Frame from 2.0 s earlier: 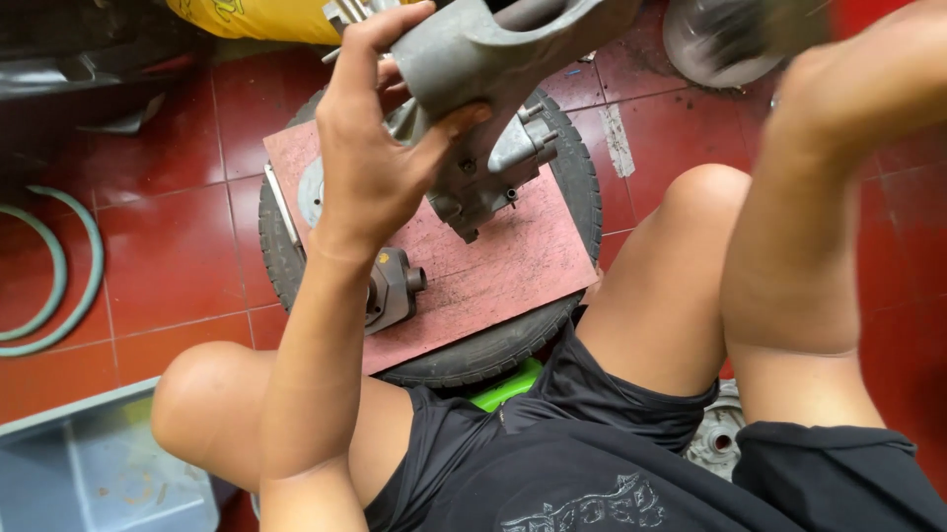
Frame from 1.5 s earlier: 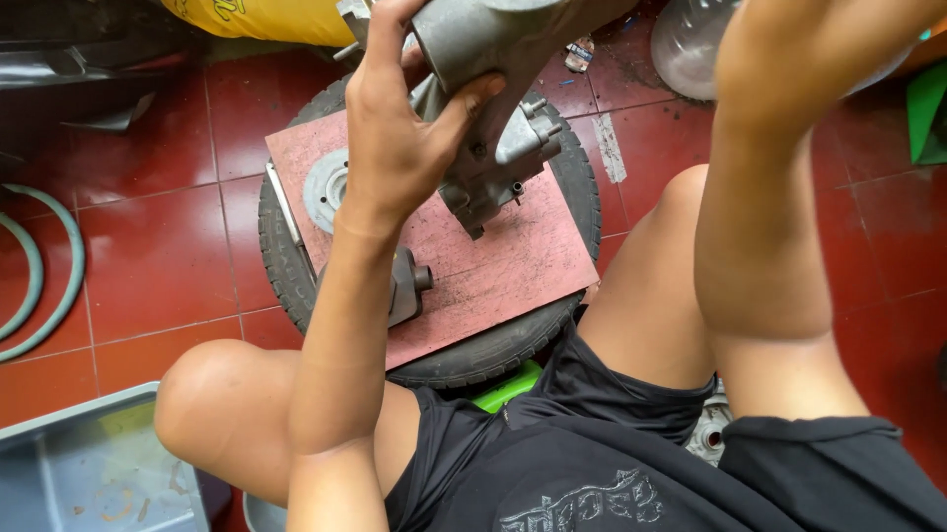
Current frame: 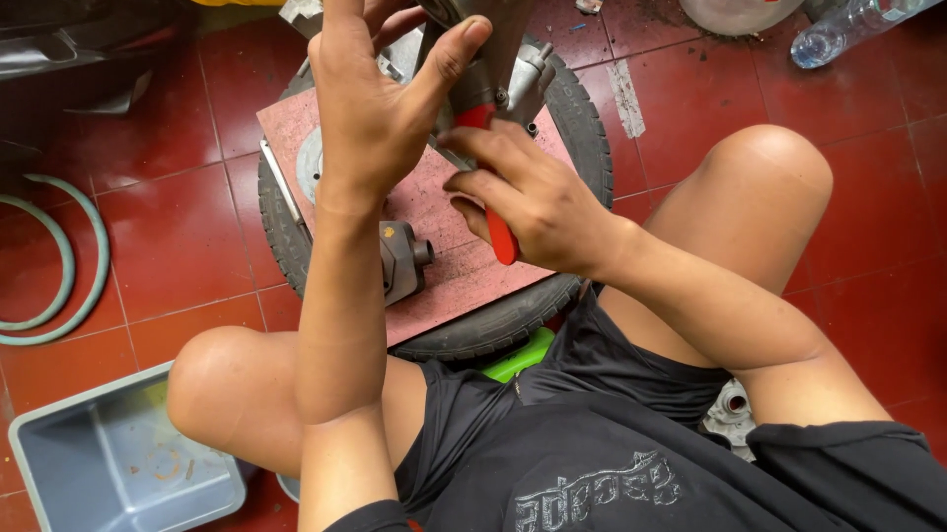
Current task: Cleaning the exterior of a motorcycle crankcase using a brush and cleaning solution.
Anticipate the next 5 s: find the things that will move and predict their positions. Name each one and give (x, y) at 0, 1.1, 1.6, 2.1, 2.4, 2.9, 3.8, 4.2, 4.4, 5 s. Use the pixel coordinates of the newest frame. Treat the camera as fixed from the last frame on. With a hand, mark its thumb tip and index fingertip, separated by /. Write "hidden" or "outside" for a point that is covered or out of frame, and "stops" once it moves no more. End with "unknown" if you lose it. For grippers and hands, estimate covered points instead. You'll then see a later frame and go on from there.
grey metal crankcase: (481, 66) (460, 79) (437, 75) (444, 81) (445, 88) (465, 84) (468, 72) (470, 77) (475, 71) (485, 70)
red-handled paintbrush: (482, 160) (520, 193) (525, 211) (519, 230) (511, 236) (499, 232) (528, 216) (567, 159) (577, 154) (632, 19)
left hand: (484, 31)/outside (425, 4)/outside (350, 9)/outside (433, 14)/outside (451, 16)/(414, 6) (449, 14)/outside (457, 21)/outside (468, 31)/outside (466, 28)/outside (475, 32)/outside
right hand: (459, 203)/(453, 183) (486, 213)/(496, 206) (490, 216)/(490, 205) (487, 244)/(490, 233) (487, 249)/(492, 237) (483, 268)/(492, 253) (518, 216)/(513, 203) (548, 156)/(556, 148) (540, 155)/(544, 150) (600, 23)/(600, 36)

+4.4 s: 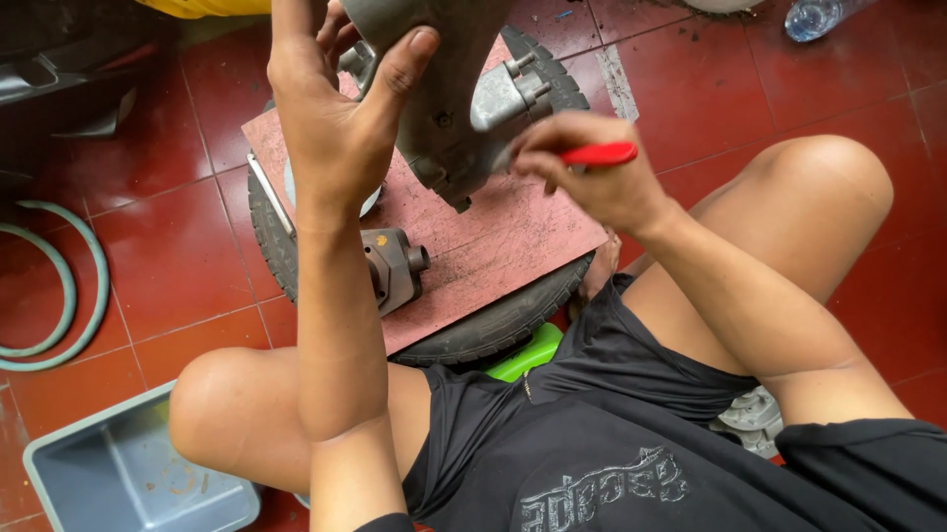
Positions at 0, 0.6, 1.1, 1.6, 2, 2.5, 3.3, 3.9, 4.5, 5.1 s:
red-handled paintbrush: (562, 157) (609, 14) (541, 118) (628, 80) (561, 182) (559, 162) (547, 195) (531, 221) (538, 198) (559, 169)
left hand: (434, 43)/outside (444, 46)/outside (444, 48)/outside (430, 48)/outside (419, 37)/outside (430, 42)/outside (430, 46)/outside (442, 42)/outside (435, 36)/outside (434, 36)/(378, 1)
right hand: (525, 160)/(528, 155) (576, 21)/(577, 34) (533, 105)/(529, 105) (591, 90)/(593, 67) (542, 168)/(541, 160) (543, 156)/(540, 151) (538, 183)/(529, 182) (511, 220)/(503, 213) (519, 201)/(511, 190) (526, 165)/(531, 165)

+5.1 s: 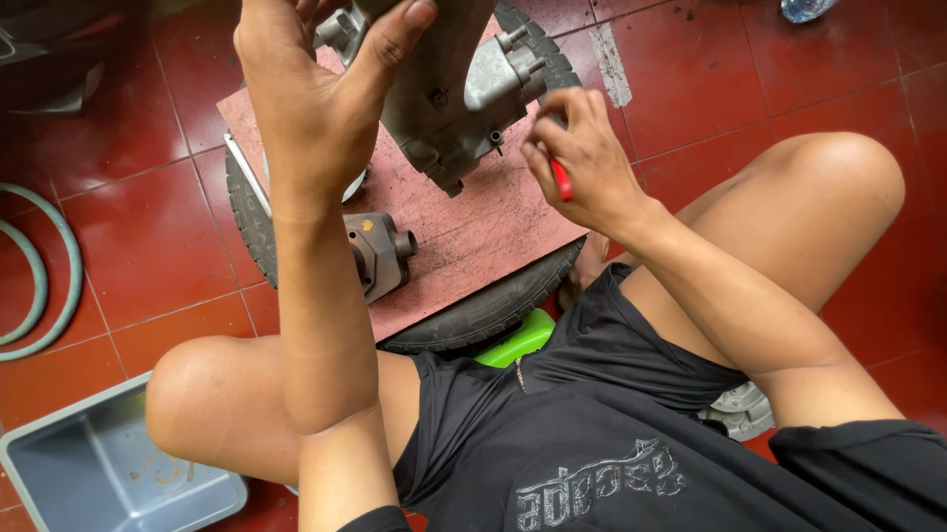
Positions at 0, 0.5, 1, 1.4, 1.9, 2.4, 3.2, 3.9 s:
red-handled paintbrush: (555, 155) (517, 140) (529, 141) (545, 197) (527, 141) (522, 145) (549, 124) (525, 145)
right hand: (521, 150)/(526, 150) (491, 140)/(512, 130) (494, 149)/(508, 126) (511, 145)/(503, 170) (487, 145)/(503, 138) (495, 145)/(499, 139) (553, 112)/(558, 107) (533, 152)/(539, 143)

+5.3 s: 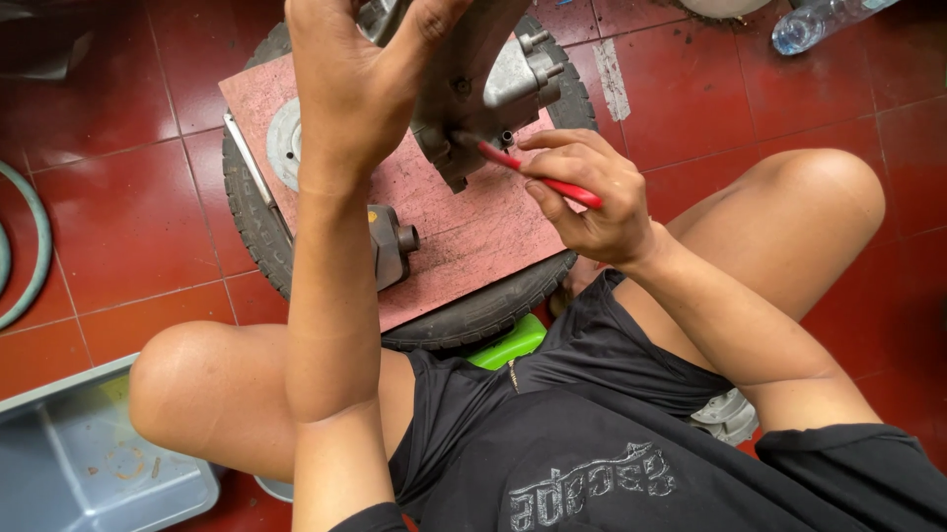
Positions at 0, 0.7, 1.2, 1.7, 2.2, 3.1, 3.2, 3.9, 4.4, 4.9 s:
red-handled paintbrush: (518, 166) (519, 171) (559, 128) (526, 156) (528, 155) (566, 112) (531, 143) (514, 194) (514, 197) (507, 199)
right hand: (525, 186)/(522, 174) (532, 180)/(532, 170) (550, 203)/(552, 188) (518, 204)/(517, 177) (524, 204)/(522, 187) (541, 169)/(531, 159) (528, 190)/(521, 177) (513, 239)/(485, 229) (503, 247)/(478, 235) (496, 256)/(477, 248)

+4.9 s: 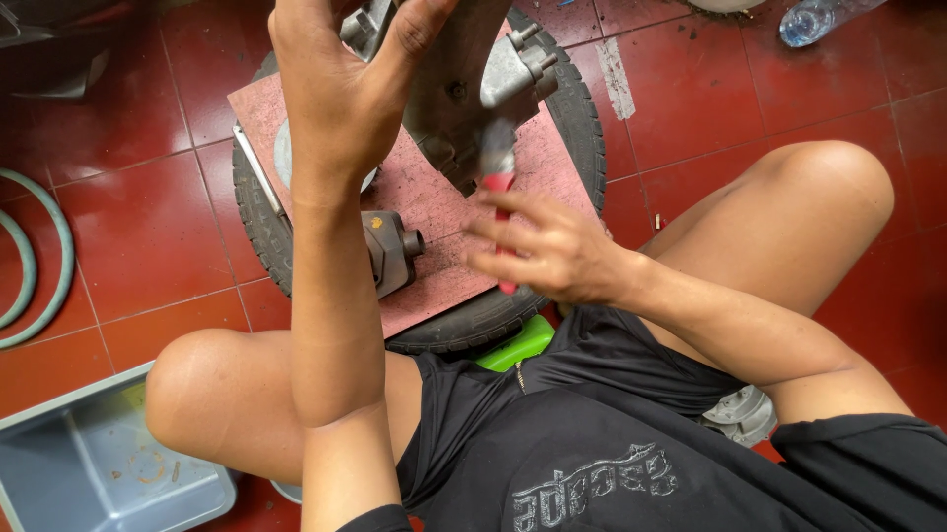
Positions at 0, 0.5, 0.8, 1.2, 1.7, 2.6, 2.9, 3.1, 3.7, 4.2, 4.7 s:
grey metal crankcase: (453, 71) (460, 67) (462, 66) (463, 67) (466, 66) (462, 71) (463, 72) (458, 71) (482, 77) (488, 66) (472, 67)
red-handled paintbrush: (500, 201) (614, 79) (510, 193) (584, 96) (557, 134) (507, 198) (514, 207) (521, 193) (575, 134) (580, 90) (618, 59)
left hand: outside outside outside (457, 1)/outside outside (461, 4)/outside (460, 7)/outside (457, 8)/outside (495, 9)/outside (451, 0)/outside outside
right hand: (491, 258)/(472, 251) (597, 94)/(609, 82) (513, 208)/(516, 201) (559, 138)/(556, 132) (556, 177)/(542, 176) (532, 237)/(520, 239) (540, 228)/(520, 226) (538, 225)/(520, 225) (533, 126)/(535, 68) (489, 136)/(559, 3) (534, 119)/outside

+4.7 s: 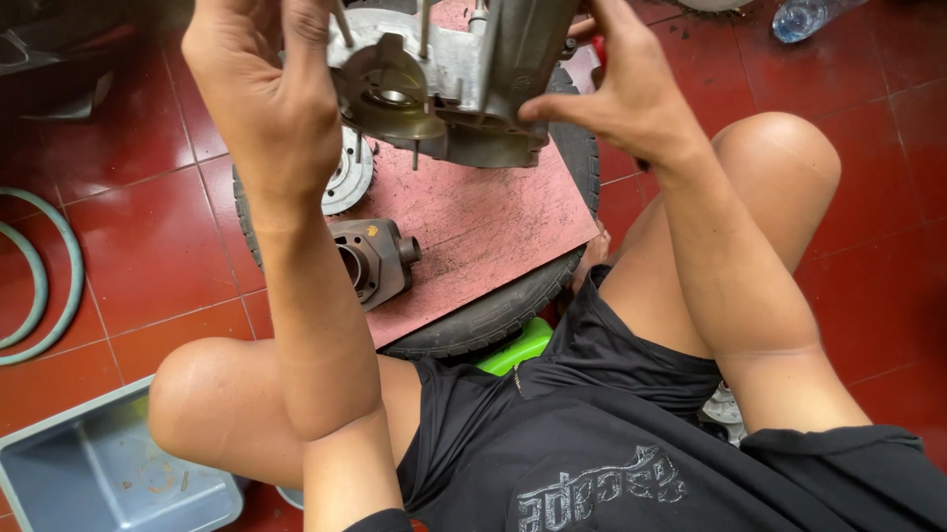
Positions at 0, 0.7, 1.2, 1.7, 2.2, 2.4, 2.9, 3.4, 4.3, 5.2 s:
grey metal crankcase: (459, 74) (458, 71) (458, 71) (453, 72) (450, 80) (455, 81) (452, 79) (450, 86) (434, 89) (443, 71)
red-handled paintbrush: (604, 62) (664, 46) (628, 61) (632, 72) (535, 77) (615, 18) (695, 1) (514, 101) (480, 116) (412, 163)
left hand: outside (348, 12)/outside outside outside outside outside outside outside (245, 66)/outside (231, 118)/outside
right hand: (524, 123)/outside (605, 4)/(607, 18) (573, 40)/outside (716, 3)/outside (603, 133)/(589, 99) (714, 31)/(676, 13) outside (539, 153)/(528, 126) (484, 178)/(488, 161) (445, 203)/(437, 176)

